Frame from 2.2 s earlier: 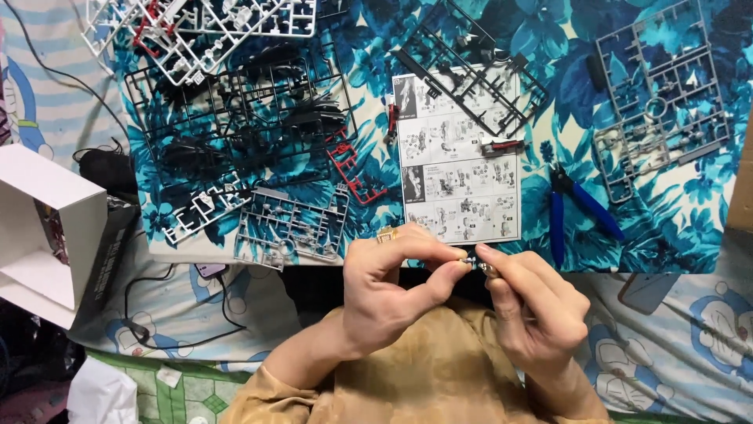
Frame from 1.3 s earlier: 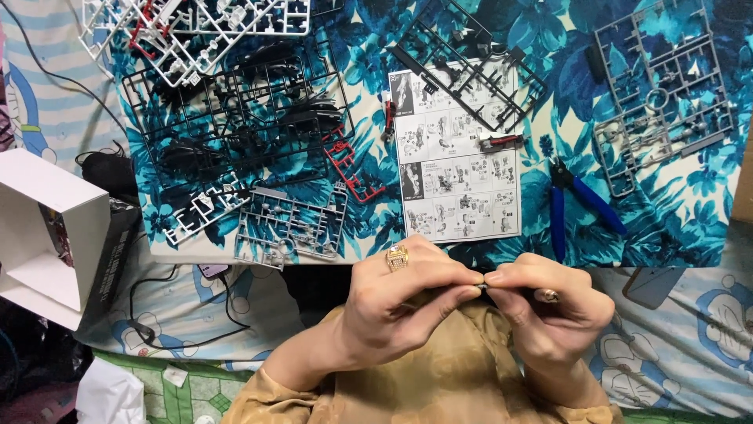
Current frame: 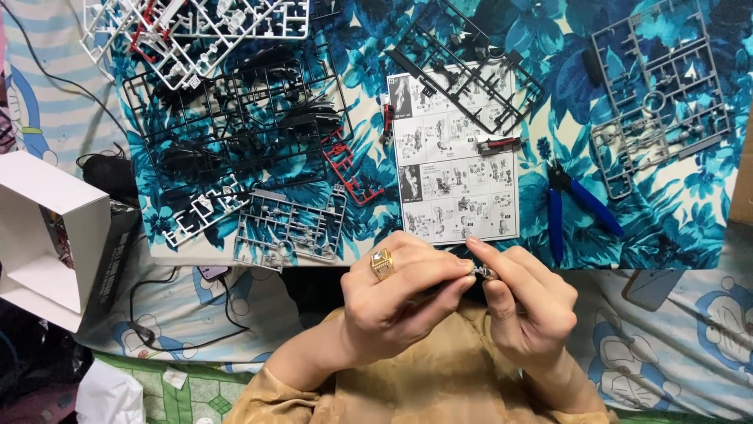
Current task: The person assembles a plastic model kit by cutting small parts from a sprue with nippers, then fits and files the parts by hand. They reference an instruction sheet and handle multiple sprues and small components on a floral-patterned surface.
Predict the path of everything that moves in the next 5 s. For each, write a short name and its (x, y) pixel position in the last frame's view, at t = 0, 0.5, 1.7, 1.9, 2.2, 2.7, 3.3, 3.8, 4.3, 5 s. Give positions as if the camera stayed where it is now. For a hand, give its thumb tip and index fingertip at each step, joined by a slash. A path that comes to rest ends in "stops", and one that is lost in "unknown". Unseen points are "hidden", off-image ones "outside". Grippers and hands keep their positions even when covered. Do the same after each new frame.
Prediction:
black-handled hobby knife: (494, 278) (492, 281) (492, 286) (492, 291) (491, 295) (493, 302) (496, 290) (510, 289) (503, 293) (495, 286)
tiny gray plastic model part: (475, 270) (481, 273) (482, 284) hidden hidden hidden hidden (495, 291) (492, 292) (481, 283)
left hand: (467, 280)/(461, 268) (461, 289)/(470, 270) (472, 295)/(472, 285) (472, 304)/(475, 295) (474, 308)/(479, 300) (467, 315)/(484, 314) (472, 309)/(485, 307) (486, 305)/(485, 293) (479, 300)/(479, 289) (471, 299)/(472, 283)
right hand: (490, 283)/(481, 240) (490, 290)/(472, 247) (492, 297)/(474, 263) (493, 303)/(474, 271) (493, 307)/(473, 280) (500, 313)/(470, 297) (500, 297)/(471, 286) (515, 300)/(485, 266) (506, 301)/(481, 273) (495, 294)/(474, 265)

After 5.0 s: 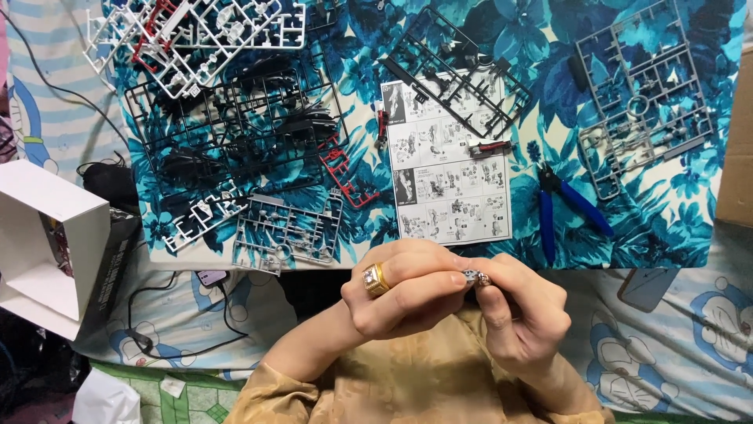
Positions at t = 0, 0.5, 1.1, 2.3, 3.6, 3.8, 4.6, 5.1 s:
black-handled hobby knife: (485, 280) (485, 278) (484, 265) (500, 235) outside outside outside hidden
tiny gray plastic model part: (469, 276) (470, 276) (474, 260) (454, 230) (489, 221) (513, 121) hidden hidden
left hand: (461, 292)/(460, 275) (458, 295)/(463, 276) (453, 275)/(466, 260) (449, 241)/(448, 232) (481, 246)/(472, 223) (503, 160)/(496, 124) unknown
right hand: (485, 288)/(465, 261) (484, 287)/(466, 260) (485, 272)/(469, 252) (492, 241)/(475, 228) (727, 274)/(684, 207) outside/(744, 152) unknown

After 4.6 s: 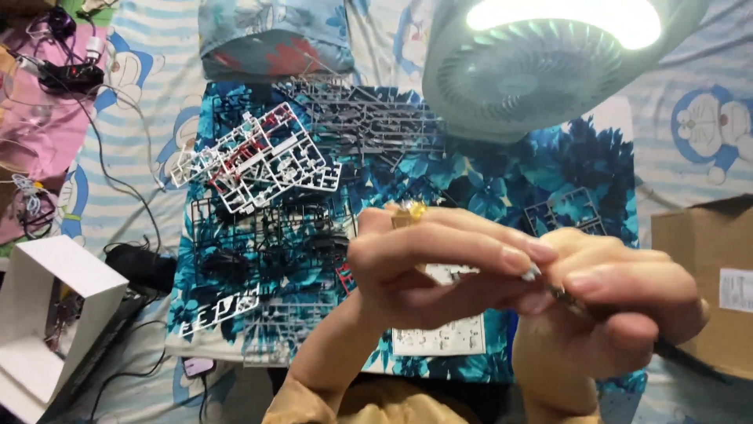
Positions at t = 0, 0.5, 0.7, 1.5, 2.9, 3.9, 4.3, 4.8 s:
black-handled hobby knife: (633, 334) (644, 339) (652, 347) (641, 355) (616, 333) outside outside (483, 394)
tiny gray plastic model part: (531, 273) (540, 292) (539, 294) (537, 297) (532, 279) (414, 412) (416, 406) (424, 365)
left hand: (537, 298)/(521, 267) (541, 317)/(533, 285) (539, 312)/(532, 283) (534, 320)/(525, 290) (520, 301)/(519, 275) (405, 423)/(414, 404) (408, 415)/(410, 397) (418, 368)/(420, 358)
right hand: (651, 329)/(591, 278) (655, 343)/(598, 306) (633, 352)/(592, 310) (611, 346)/(583, 303) (603, 326)/(579, 298) outside/(456, 402) outside/(447, 409) (448, 380)/(446, 364)

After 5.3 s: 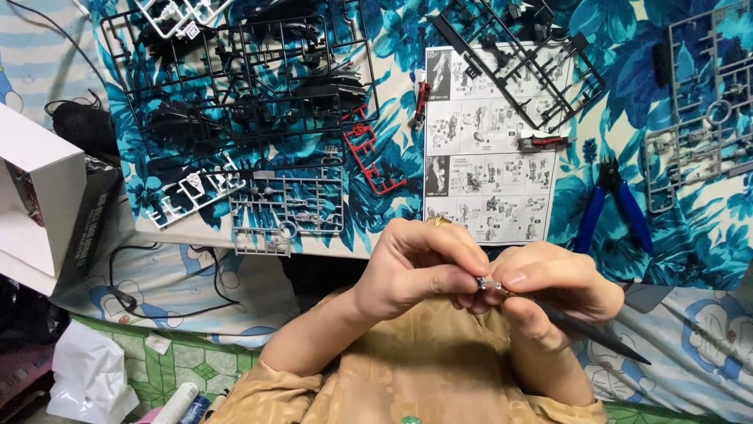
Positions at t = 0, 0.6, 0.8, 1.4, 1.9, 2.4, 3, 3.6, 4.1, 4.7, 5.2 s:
black-handled hobby knife: (569, 323) (560, 318) (584, 320) (577, 267) (559, 268) (558, 263) (564, 262) (567, 257) (566, 247) (658, 297) outside
tiny gray plastic model part: (482, 283) (478, 281) (456, 290) hidden hidden hidden hidden hidden hidden (368, 265) (573, 236)
left hand: (472, 284)/(479, 272) (466, 284)/(473, 271) (450, 293)/(452, 284) (239, 275)/(246, 267) (184, 235)/(170, 232) (197, 219)/(173, 217) (185, 229)/(174, 226) (183, 223)/(175, 222) (128, 263)/(115, 255) (375, 273)/(364, 258) (577, 248)/(566, 228)
right hand: (515, 299)/(513, 278) (511, 295)/(512, 277) (542, 276)/(531, 265) (555, 223)/(522, 188) (537, 222)/(515, 184) (539, 218)/(515, 182) (547, 212)/(517, 183) (550, 208)/(522, 181) (551, 204)/(531, 169) (605, 231)/(589, 206) outside/(688, 236)

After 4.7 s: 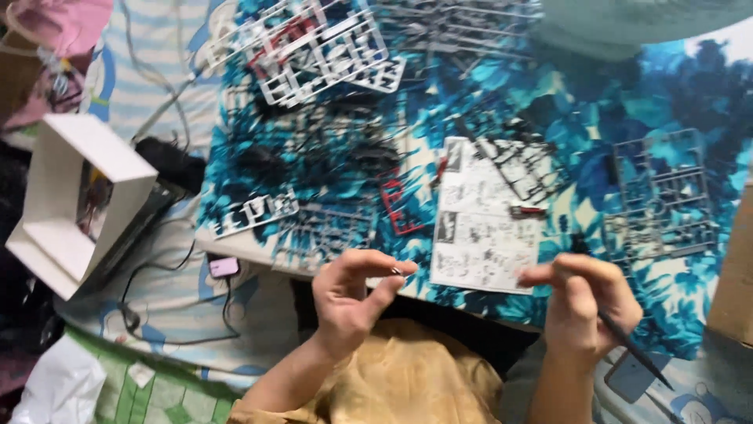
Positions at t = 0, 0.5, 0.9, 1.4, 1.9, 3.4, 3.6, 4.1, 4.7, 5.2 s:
black-handled hobby knife: (614, 330) (718, 295) (602, 329) (662, 340) (681, 347) (647, 352) (642, 351) (647, 349) (660, 349) (646, 355)
tiny gray plastic model part: (398, 271) (543, 255) (452, 274) (499, 275) (535, 274) (547, 281) (545, 272) (548, 267) (555, 273) (549, 274)
left hand: (402, 278)/(395, 265) (546, 263)/(539, 249) (454, 289)/(448, 270) (492, 290)/(483, 264) (533, 295)/(523, 261) (541, 295)/(537, 276) (542, 288)/(532, 268) (546, 281)/(534, 265) (550, 283)/(541, 269) (542, 286)/(536, 271)
right hand: (573, 275)/(562, 257) (650, 262)/(610, 254) (538, 296)/(518, 279) (605, 323)/(576, 299) (598, 335)/(595, 293) (585, 326)/(589, 308) (574, 322)/(584, 299) (577, 312)/(585, 290) (595, 319)/(594, 299) (587, 322)/(591, 306)

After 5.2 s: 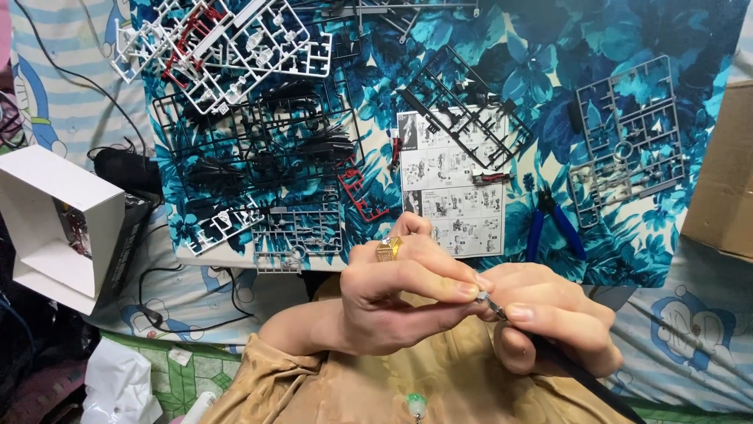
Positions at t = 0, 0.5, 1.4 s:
black-handled hobby knife: (565, 363) (563, 361) (590, 359)
right hand: (517, 335)/(523, 315) (509, 328)/(516, 308) (547, 340)/(541, 314)

